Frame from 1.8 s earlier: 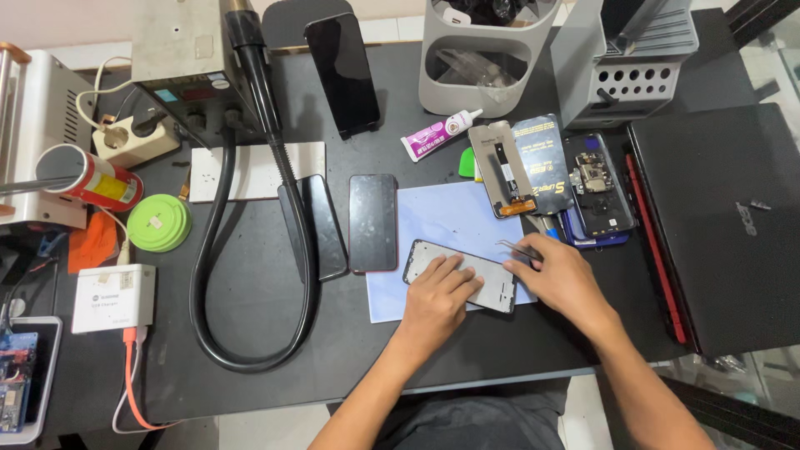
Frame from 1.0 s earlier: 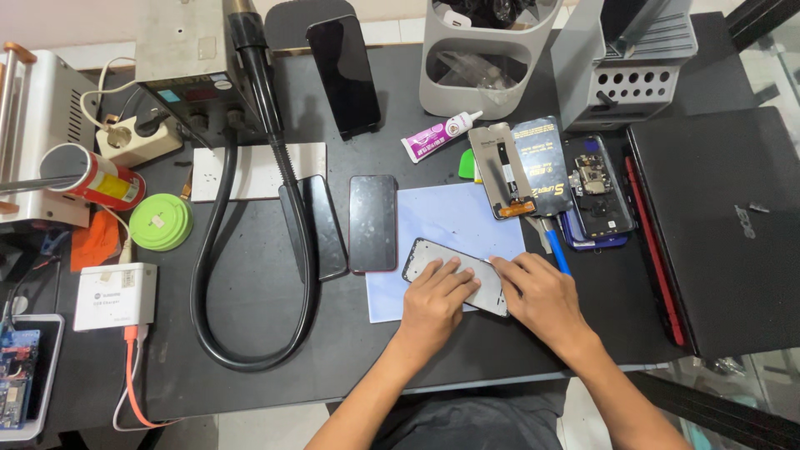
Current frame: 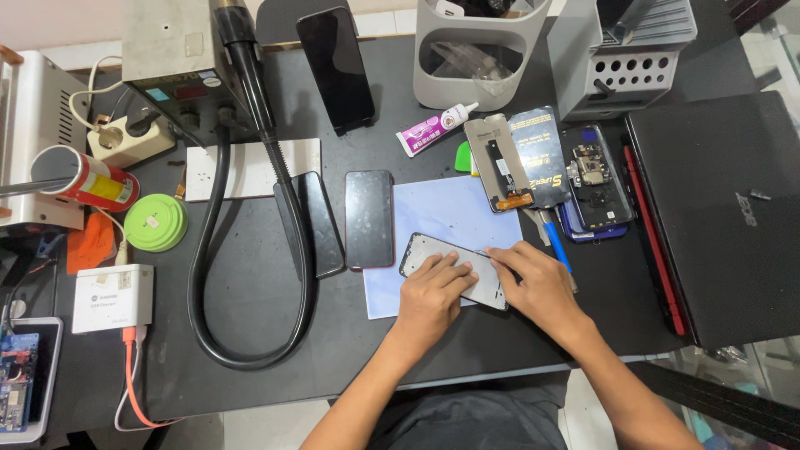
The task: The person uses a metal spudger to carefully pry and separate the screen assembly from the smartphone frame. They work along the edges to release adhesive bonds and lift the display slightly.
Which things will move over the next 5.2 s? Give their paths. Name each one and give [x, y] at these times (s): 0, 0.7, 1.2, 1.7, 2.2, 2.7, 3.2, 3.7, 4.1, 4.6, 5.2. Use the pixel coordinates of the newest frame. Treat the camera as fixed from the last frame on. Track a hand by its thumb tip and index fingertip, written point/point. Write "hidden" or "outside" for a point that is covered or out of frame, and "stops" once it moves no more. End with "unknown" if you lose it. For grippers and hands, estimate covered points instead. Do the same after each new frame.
curved metal tweezers: [510, 271] [508, 272] [508, 273] [477, 259] [480, 262] [479, 263] [478, 262] [482, 265] [487, 238] [468, 233] [453, 220]
right hand: [494, 263]/[488, 250] [494, 265]/[487, 251] [493, 265]/[487, 251] [470, 254]/[459, 240] [473, 256]/[461, 240] [472, 259]/[461, 243] [473, 258]/[462, 243] [476, 260]/[467, 244] [469, 248]/[478, 230] [455, 246]/[463, 235] [436, 240]/[449, 229]

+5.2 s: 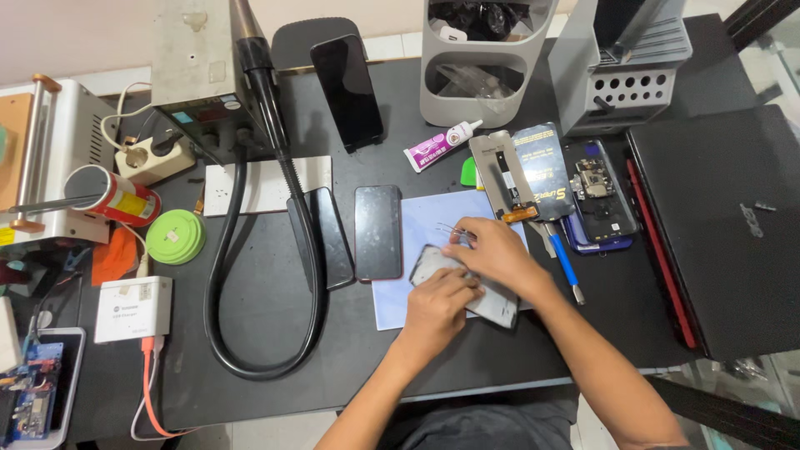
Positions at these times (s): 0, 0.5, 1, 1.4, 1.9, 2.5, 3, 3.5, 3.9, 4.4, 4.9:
curved metal tweezers: [460, 234] [472, 243] [493, 278] [483, 268] [487, 270] [487, 270] [480, 264] [498, 284] [498, 284] [496, 281] [494, 275]
right hand: [444, 254]/[456, 242] [462, 258]/[472, 242] [490, 279]/[475, 256] [481, 268]/[464, 248] [485, 270]/[470, 253] [486, 267]/[470, 251] [475, 263]/[464, 247] [495, 283]/[483, 265] [495, 281]/[482, 264] [490, 277]/[484, 263] [488, 272]/[477, 257]

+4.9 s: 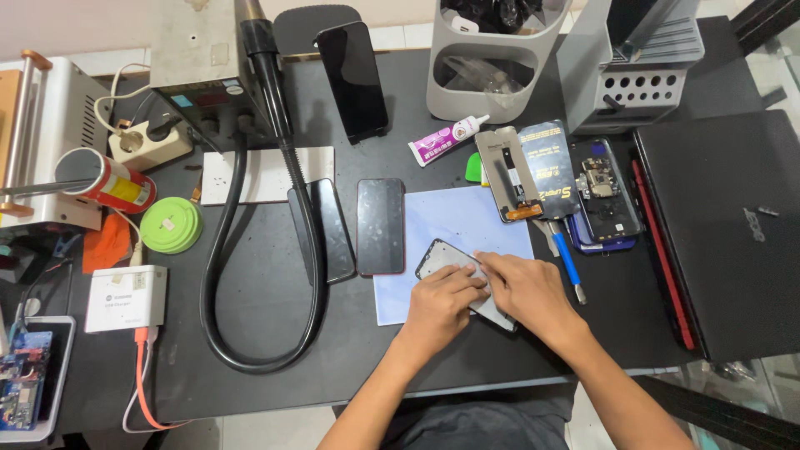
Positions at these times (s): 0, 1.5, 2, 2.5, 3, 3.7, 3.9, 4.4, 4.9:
curved metal tweezers: [494, 273] [483, 260] [492, 271] [484, 266] [479, 261] [493, 267] [485, 261] [470, 236] [479, 245]
right hand: [488, 269]/[477, 254] [480, 259]/[464, 240] [486, 269]/[473, 252] [481, 265]/[466, 247] [478, 261]/[460, 243] [486, 264]/[473, 250] [477, 260]/[466, 245] [456, 245]/[470, 242] [468, 257]/[490, 255]

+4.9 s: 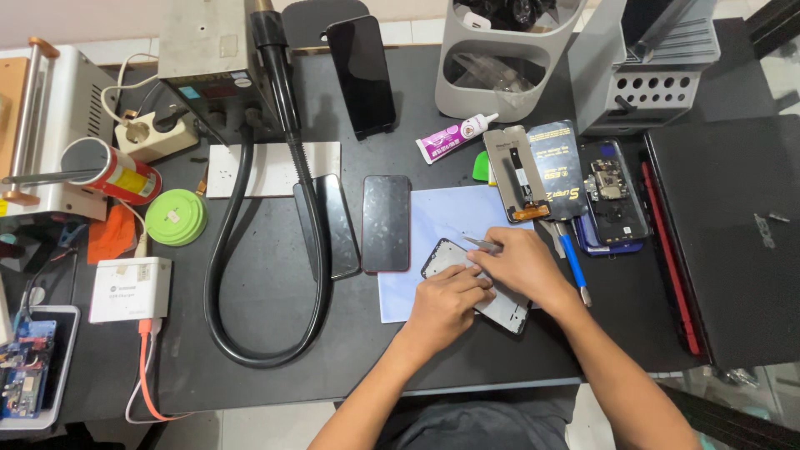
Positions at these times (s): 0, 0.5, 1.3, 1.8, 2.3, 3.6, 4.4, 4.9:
curved metal tweezers: [484, 244] [475, 236] [473, 228] [493, 242] [487, 241] [512, 282] [513, 284] [516, 288]
right hand: [472, 256]/[494, 254] [461, 246]/[483, 248] [455, 237]/[477, 239] [486, 259]/[489, 249] [478, 253]/[476, 241] [507, 280]/[499, 263] [509, 282]/[501, 266] [513, 291]/[501, 268]

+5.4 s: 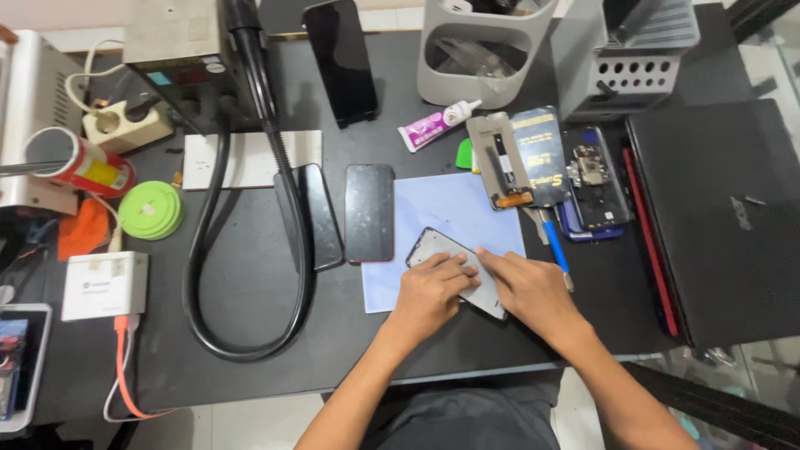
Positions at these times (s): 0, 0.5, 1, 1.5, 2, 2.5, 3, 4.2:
gray smartphone frame with black rim: [459, 274] [457, 273] [462, 272] [451, 206] [430, 225] [430, 231] stops
curved metal tweezers: [495, 273] [495, 267] [511, 236] [482, 181] [462, 196] [461, 203] [464, 192] [463, 206]
left hand: [454, 289]/[473, 280] [452, 288]/[471, 280] [463, 288]/[478, 278] [416, 198]/[430, 178] [409, 189]/[416, 163] [393, 186]/[417, 169] [404, 185]/[425, 169] [398, 186]/[420, 172]
right hand: [494, 272]/[478, 249] [493, 266]/[479, 249] [489, 242]/[491, 221] [454, 174]/[450, 174] [441, 191]/[436, 200] [439, 213]/[436, 209] [441, 184]/[449, 208] [439, 208]/[444, 215]

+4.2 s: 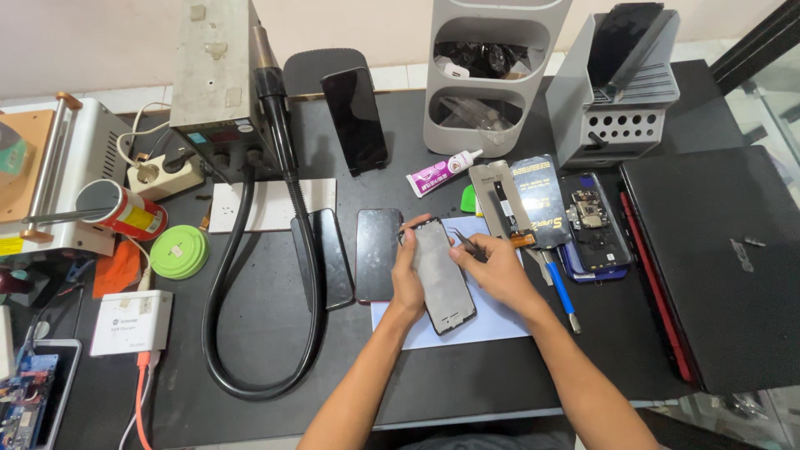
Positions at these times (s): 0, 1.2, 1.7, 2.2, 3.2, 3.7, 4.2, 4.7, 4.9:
curved metal tweezers: [470, 246] [476, 276] [475, 278] [479, 277] [481, 275] [477, 234] [476, 249] [472, 238] [477, 247]
left hand: [407, 228]/[429, 214] [409, 231]/[414, 210] [418, 232]/[418, 209] [424, 236]/[421, 213] [428, 239]/[427, 214] [426, 237]/[423, 213] [431, 241]/[425, 215] stops
right hand: [447, 249]/[452, 256] [465, 273]/[465, 261] [465, 272]/[465, 260] [468, 271]/[468, 261] [469, 274]/[469, 263] [451, 237]/[459, 237] [452, 263]/[453, 254] [452, 244]/[457, 246] [457, 263]/[453, 244]

